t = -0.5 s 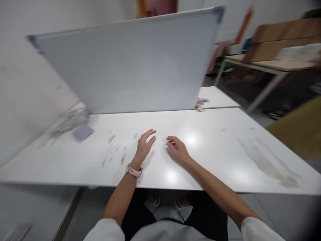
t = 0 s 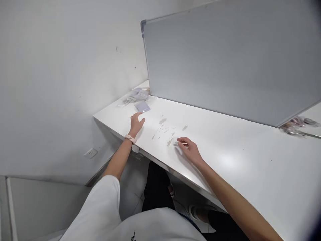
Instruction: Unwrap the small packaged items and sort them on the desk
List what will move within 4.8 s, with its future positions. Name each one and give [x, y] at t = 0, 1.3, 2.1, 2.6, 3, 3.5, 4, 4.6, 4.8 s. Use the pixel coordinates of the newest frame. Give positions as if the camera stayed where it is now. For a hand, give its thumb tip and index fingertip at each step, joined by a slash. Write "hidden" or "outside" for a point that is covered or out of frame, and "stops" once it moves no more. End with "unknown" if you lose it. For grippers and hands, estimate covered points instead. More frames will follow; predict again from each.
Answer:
bundle of purple and yellow sachets: [142, 106] [196, 139] [216, 149] [215, 150] [219, 151] [222, 154] [230, 146] [225, 150] [225, 153]
clear plastic wrapping sheet: [142, 106] [198, 138] [219, 149] [218, 150] [221, 151] [223, 154] [228, 147] [221, 149] [222, 149]
left hand: [144, 119]/[143, 114] [191, 154]/[201, 146] [207, 157]/[209, 139] [202, 156]/[202, 145] [201, 153]/[203, 157] [202, 152]/[205, 158] [204, 146]/[205, 144] [213, 154]/[215, 138] [224, 166]/[224, 140]
right hand: [179, 142]/[177, 141] [218, 141]/[218, 137] [233, 157]/[235, 161] [238, 154]/[231, 151] [243, 150]/[241, 150] [232, 156]/[233, 151] [244, 153]/[250, 152] [235, 154]/[240, 150] [232, 155]/[234, 149]

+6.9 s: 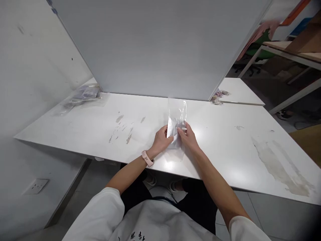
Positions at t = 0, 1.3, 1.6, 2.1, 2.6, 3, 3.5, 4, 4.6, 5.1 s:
bundle of purple and yellow sachets: [176, 134] [170, 133] [165, 119] [238, 103] [225, 106] stops
clear plastic wrapping sheet: [177, 124] [180, 136] [178, 144] [179, 140] [160, 134] [122, 126] [113, 121] stops
purple sachet: hidden hidden hidden hidden hidden hidden [92, 91] [93, 91] [161, 121] [183, 133]
clear plastic wrapping sheet with printed marks: hidden hidden hidden hidden hidden hidden [92, 91] [93, 91] [161, 120] [183, 130]
left hand: [173, 137]/[174, 129] [171, 132]/[172, 130] [169, 122]/[162, 114] [191, 154]/[193, 138] [143, 145]/[149, 134] [101, 134]/[108, 132] [89, 101]/[78, 96] [98, 96]/[96, 95] [149, 129]/[158, 126] [181, 123]/[183, 120]
right hand: [179, 126]/[179, 123] [187, 123]/[181, 130] [188, 125]/[186, 120] [238, 109]/[230, 110] [228, 107]/[236, 105] [206, 109]/[209, 103] [155, 125]/[151, 122] [155, 124]/[154, 122] [170, 115]/[170, 115] [190, 123]/[193, 118]

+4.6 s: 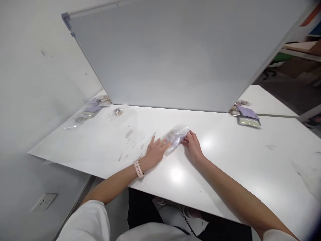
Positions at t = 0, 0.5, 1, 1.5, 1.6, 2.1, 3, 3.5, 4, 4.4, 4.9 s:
purple sachet: [176, 139] [204, 156] [195, 148] [196, 147] [195, 147] [200, 151] [193, 149] [185, 139] [183, 140] [193, 150] [185, 145]
clear plastic wrapping sheet with printed marks: [176, 138] [203, 152] [194, 142] [195, 142] [194, 142] [206, 141] [201, 141] [206, 138] [205, 139] [210, 141] [217, 141]
left hand: [162, 148]/[172, 144] [201, 144]/[203, 139] [191, 137]/[195, 137] [186, 135]/[201, 137] [185, 136]/[199, 137] [193, 141]/[201, 144] [185, 138]/[197, 142] [182, 139]/[187, 136] [173, 134]/[179, 136] [177, 135]/[188, 133] [175, 131]/[181, 130]
right hand: [186, 133]/[186, 131] [212, 145]/[213, 136] [199, 152]/[199, 134] [198, 149]/[206, 135] [199, 149]/[207, 134] [209, 148]/[205, 143] [216, 145]/[214, 141] [227, 144]/[226, 140] [232, 145]/[235, 142] [231, 147]/[235, 143] [242, 148]/[248, 146]

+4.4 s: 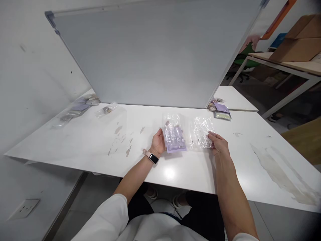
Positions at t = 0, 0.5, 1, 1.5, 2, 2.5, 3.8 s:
purple sachet: [174, 139] [167, 135] [157, 124] [163, 135] [166, 135] [164, 136] hidden
clear plastic wrapping sheet with printed marks: [189, 132] [196, 132] [196, 130] [212, 124] [172, 119] [86, 112] [114, 131]
left hand: [162, 128]/[171, 126] [159, 124]/[165, 124] [158, 132]/[157, 121] [182, 153]/[181, 136] unknown
right hand: [206, 135]/[209, 133] [215, 135]/[219, 134] [216, 134]/[220, 135] [227, 124]/[229, 126] [171, 136]/[164, 129] [170, 142]/[171, 131] [211, 107]/[224, 103]

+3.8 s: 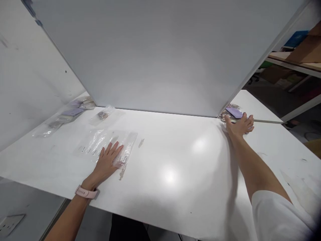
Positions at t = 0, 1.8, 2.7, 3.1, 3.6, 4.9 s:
clear plastic wrapping sheet with printed marks: [106, 146] [97, 165] stops
small clear packet of brown pieces: [102, 116] [167, 142] [180, 167] [182, 165] [192, 172] [204, 172]
clear plastic wrapping sheet: [102, 116] [174, 146] [198, 163] [207, 155] [221, 167] [242, 176]
left hand: [120, 160]/[122, 147] [174, 142]/[168, 132] [174, 144]/[184, 153] [180, 149]/[181, 148] [194, 162]/[192, 157] [195, 162]/[197, 156]
right hand: [225, 117]/[242, 113] [194, 143]/[191, 139] [211, 160]/[201, 155] [225, 162]/[210, 150] [203, 164]/[194, 154] [193, 172]/[199, 154]

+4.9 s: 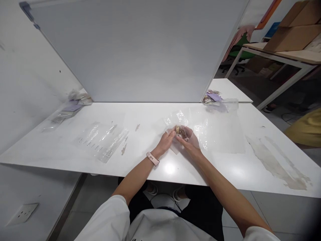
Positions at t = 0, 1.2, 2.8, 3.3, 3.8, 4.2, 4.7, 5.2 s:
small clear packet of brown pieces: [181, 132] [177, 135] hidden hidden hidden hidden [231, 109] [229, 107]
clear plastic wrapping sheet: [203, 127] [194, 134] [268, 119] [178, 142] [123, 137] [113, 134] [109, 127] [105, 122]
left hand: [178, 131]/[180, 128] [183, 137]/[175, 125] [167, 131]/[169, 124] [136, 121]/[152, 121] [115, 124]/[112, 114] [113, 136]/[108, 129] unknown
right hand: [177, 137]/[181, 126] [182, 133]/[183, 130] [232, 114]/[234, 99] [175, 135]/[162, 131] [164, 127]/[153, 119] [179, 133]/[176, 128] [206, 106]/[223, 101] [203, 103]/[213, 96]

